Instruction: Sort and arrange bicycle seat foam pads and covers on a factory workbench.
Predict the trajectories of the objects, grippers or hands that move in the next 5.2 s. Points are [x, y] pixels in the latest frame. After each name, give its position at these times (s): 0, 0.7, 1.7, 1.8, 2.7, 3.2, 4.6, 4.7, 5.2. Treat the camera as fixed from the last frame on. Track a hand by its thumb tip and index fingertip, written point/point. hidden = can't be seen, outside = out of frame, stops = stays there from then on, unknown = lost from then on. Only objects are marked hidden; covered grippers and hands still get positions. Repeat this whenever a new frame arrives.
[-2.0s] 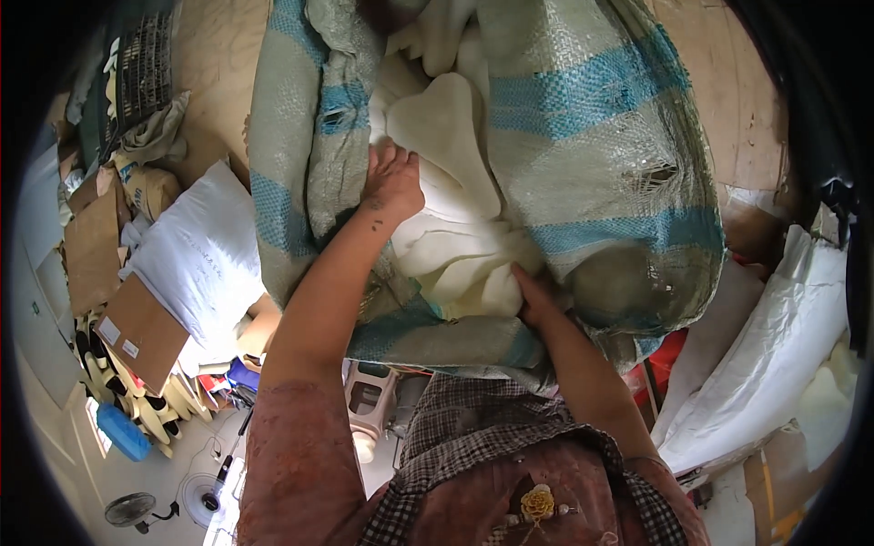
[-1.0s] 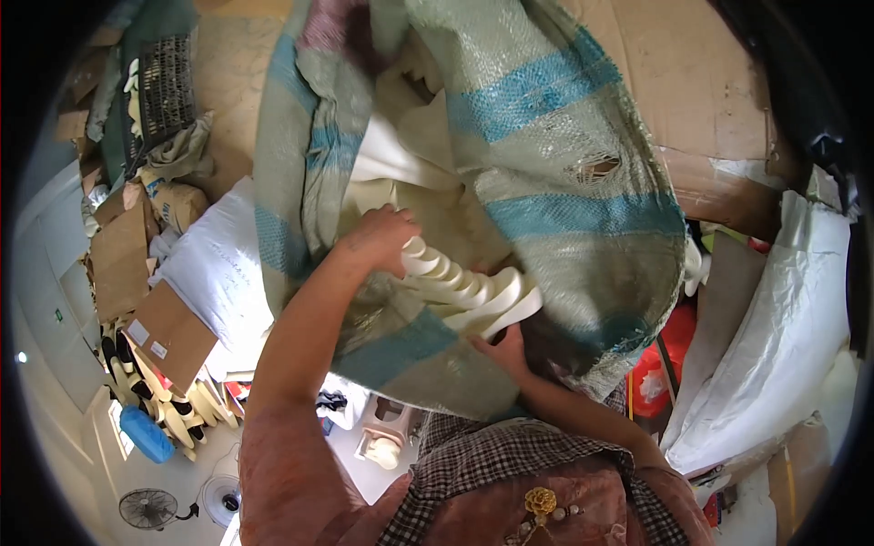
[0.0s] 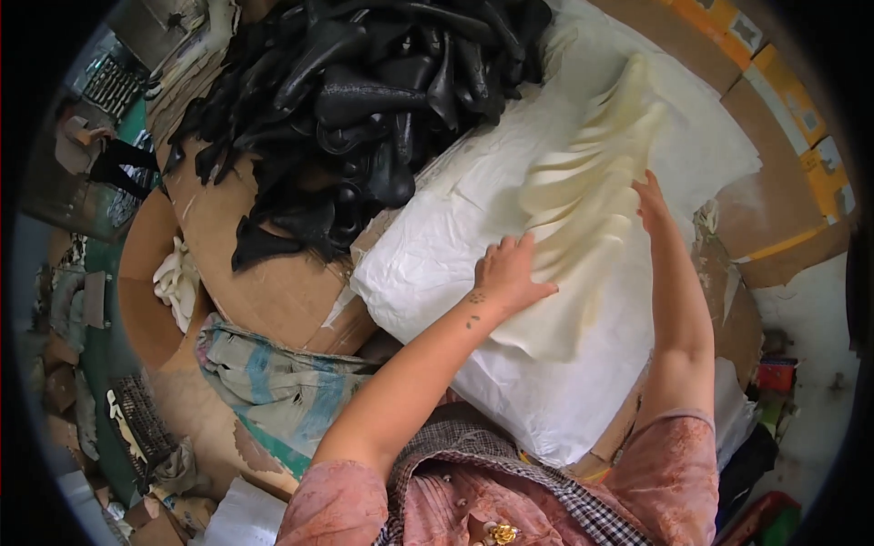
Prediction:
striped woven sack: [284, 389] [268, 395] [266, 405] stops
stack of white foam seat pads: [574, 246] [548, 260] stops
stack of white foam seat pads: hidden hidden [278, 387] [278, 392] [514, 394] [516, 292] hidden hidden [534, 297]
stack of white foam seat pads: hidden hidden hidden hidden hidden hidden [314, 392] [303, 394] [300, 442]
left hand: [549, 286]/[525, 235] [288, 393]/[282, 390] [304, 400]/[305, 405] [304, 405]/[304, 411] [467, 352]/[458, 317] [465, 263]/[462, 249] [301, 412]/[306, 411] [292, 414]/[297, 411] [309, 476]/[299, 478]
right hand: [622, 180]/[635, 170] [317, 406]/[306, 387] [296, 408]/[288, 404] [295, 410]/[284, 407] [520, 397]/[539, 369] [534, 307]/[558, 290] [282, 391]/[282, 378] [276, 401]/[279, 387] [287, 452]/[295, 431]

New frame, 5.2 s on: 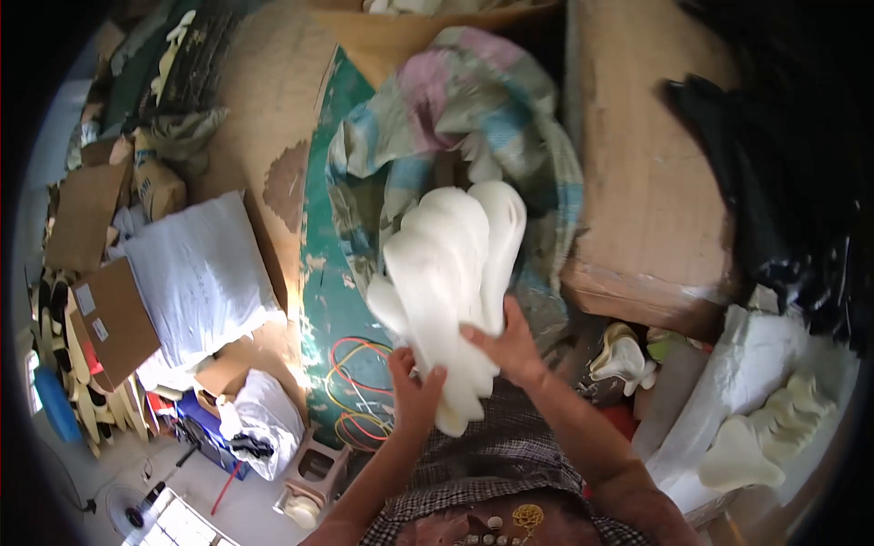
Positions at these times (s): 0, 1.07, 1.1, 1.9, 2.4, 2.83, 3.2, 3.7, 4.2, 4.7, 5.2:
striped woven sack: [451, 157] [451, 157] [451, 157] [451, 157] [451, 157] [451, 157] [451, 157] [456, 209] [450, 207] [470, 197] [470, 197]
stack of white foam seat pads: [444, 293] [781, 488] [783, 491] [767, 471] [761, 463] stops
stack of white foam seat pads: hidden hidden hidden hidden hidden hidden hidden hidden [487, 156] [502, 170] [507, 178]
right hand: [465, 330]/[488, 302] [767, 509]/[776, 493] [766, 514]/[776, 499] [751, 498]/[768, 476] [794, 422]/[795, 427] unknown

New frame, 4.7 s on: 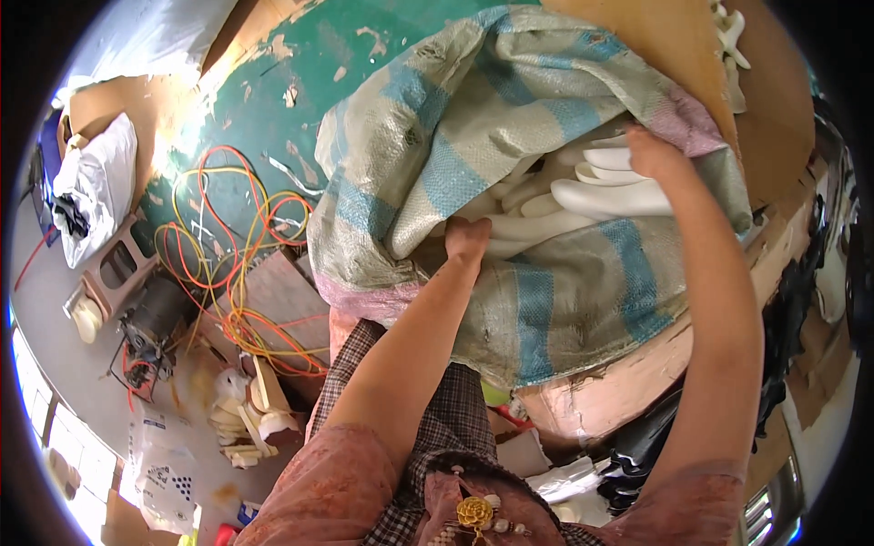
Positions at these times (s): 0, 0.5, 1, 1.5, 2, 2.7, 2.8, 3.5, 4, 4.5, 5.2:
stack of white foam seat pads: [567, 202] [557, 208] [546, 223] [521, 224] hidden outside outside outside outside outside outside
wide white foam seat pads: hidden hidden hidden hidden hidden hidden hidden outside outside [425, 528] outside
left hand: [481, 223]/[470, 226] [504, 238]/[497, 247] [503, 214]/[494, 228] [523, 211]/[484, 182] unknown
right hand: [627, 150]/[618, 123] [618, 206]/[596, 146] [595, 227]/[567, 188] [589, 247]/[580, 190] [502, 458]/[610, 417] outside outside outside outside [421, 527]/[413, 527] outside

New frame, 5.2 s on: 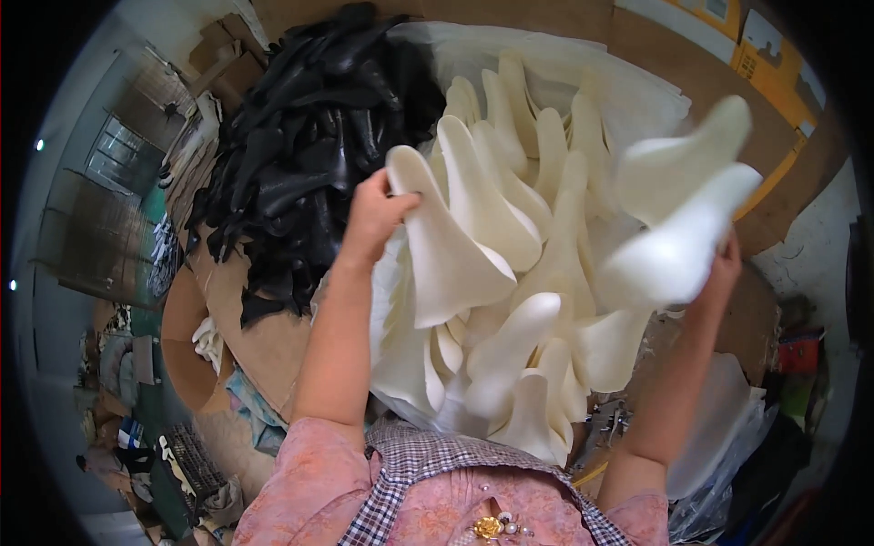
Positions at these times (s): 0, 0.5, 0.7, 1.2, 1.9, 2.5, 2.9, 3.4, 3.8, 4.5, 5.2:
metal spray gun with hoses: [612, 427] [612, 427] [612, 427] [611, 422] [639, 449] outside outside outside outside outside outside
white foam seat pad: hidden [491, 215] [491, 215] [492, 210] [459, 88] [448, 328] [455, 320] [501, 341] [534, 344] [548, 351] [549, 346]
white foam seat pad: [444, 253] [407, 330] [438, 319] [463, 326] stops
wide white foam seat pads: [680, 218] [576, 198] stops
left hand: [417, 201]/[415, 179] [375, 279]/[365, 257] [415, 295]/[403, 269] [511, 139]/[521, 129] [441, 18]/[467, 22] [420, 339]/[427, 307] [434, 310]/[435, 290] [475, 340]/[498, 314] [461, 337]/[494, 310] [484, 337]/[518, 336] [493, 317]/[524, 318]
right hand: [703, 228]/[711, 215] [614, 401]/[626, 389] [584, 425]/[608, 406] [593, 444]/[627, 419] [624, 457]/[651, 442] outside/[563, 542] outside outside outside outside outside

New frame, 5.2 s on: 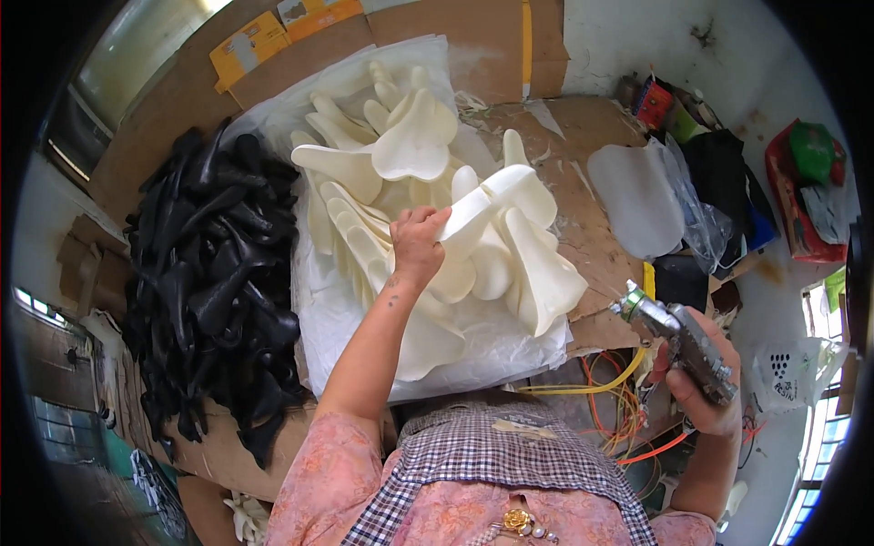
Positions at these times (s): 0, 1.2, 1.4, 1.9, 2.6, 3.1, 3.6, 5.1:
metal spray gun with hoses: [683, 344] [713, 368] [716, 369] [694, 341] [697, 308] [716, 334] [725, 361] [750, 322]
white foam seat pad: [478, 212] [614, 246] [613, 271] [611, 263] stops
pair of white foam seat pads: [544, 277] [544, 277] [544, 277] [544, 277] [491, 282] [521, 261] [519, 264] [637, 263]
left hand: [430, 236]/[448, 214] [592, 263]/[598, 235] [598, 284]/[599, 263] [574, 298]/[575, 269] [486, 323]/[459, 312] [496, 300]/[484, 289] [500, 298]/[487, 289] [609, 293]/[602, 277]
right hand: [669, 374]/[676, 306] [704, 391]/[712, 347] [707, 387]/[714, 348] [686, 358]/[688, 318] [701, 325]/[688, 290] [713, 356]/[705, 317] [722, 385]/[717, 341] [754, 345]/[740, 308]

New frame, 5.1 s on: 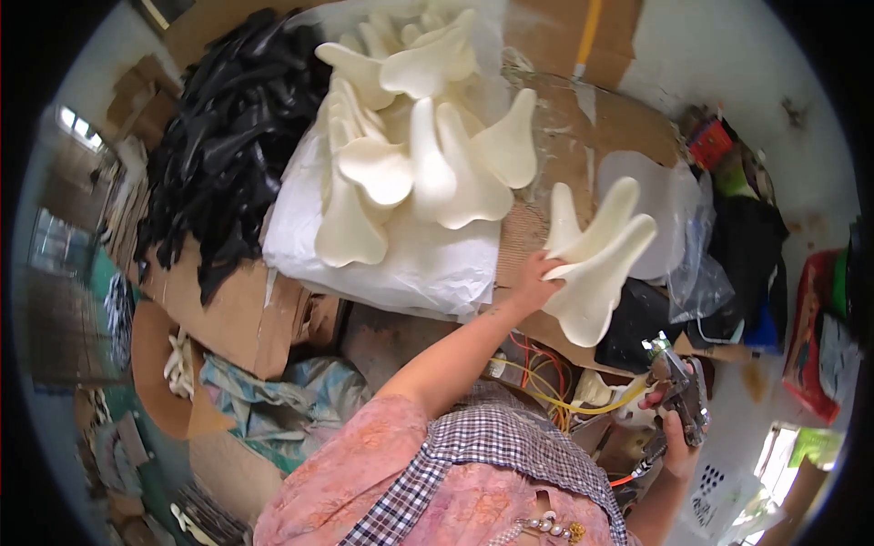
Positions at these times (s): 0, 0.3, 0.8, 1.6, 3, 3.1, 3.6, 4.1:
metal spray gun with hoses: [679, 389] [630, 341] [416, 290] [411, 286] [427, 299] [446, 305] [422, 334] [351, 316]
pair of white foam seat pads: [598, 266] [523, 244] [227, 310] hidden hidden hidden hidden hidden
white foam seat pad: [376, 168] [376, 168] [376, 168] [376, 168] [385, 184] [372, 161] [334, 166] [234, 192]
white foam seat pad: [350, 229] [350, 229] [350, 229] [336, 229] [249, 204] stops
left hand: [556, 281]/[556, 262] [476, 275]/[476, 249] [228, 340]/[231, 336] [327, 252]/[322, 233] [374, 170]/[379, 161] [357, 165]/[363, 148] [314, 188]/[311, 166] [279, 194]/[267, 180]
right hand: [666, 418]/[677, 368] [628, 374]/[625, 321] [413, 319]/[411, 283] [384, 317]/[415, 263] [387, 326]/[450, 275] [403, 337]/[467, 283] [383, 368]/[447, 304] [324, 341]/[365, 291]

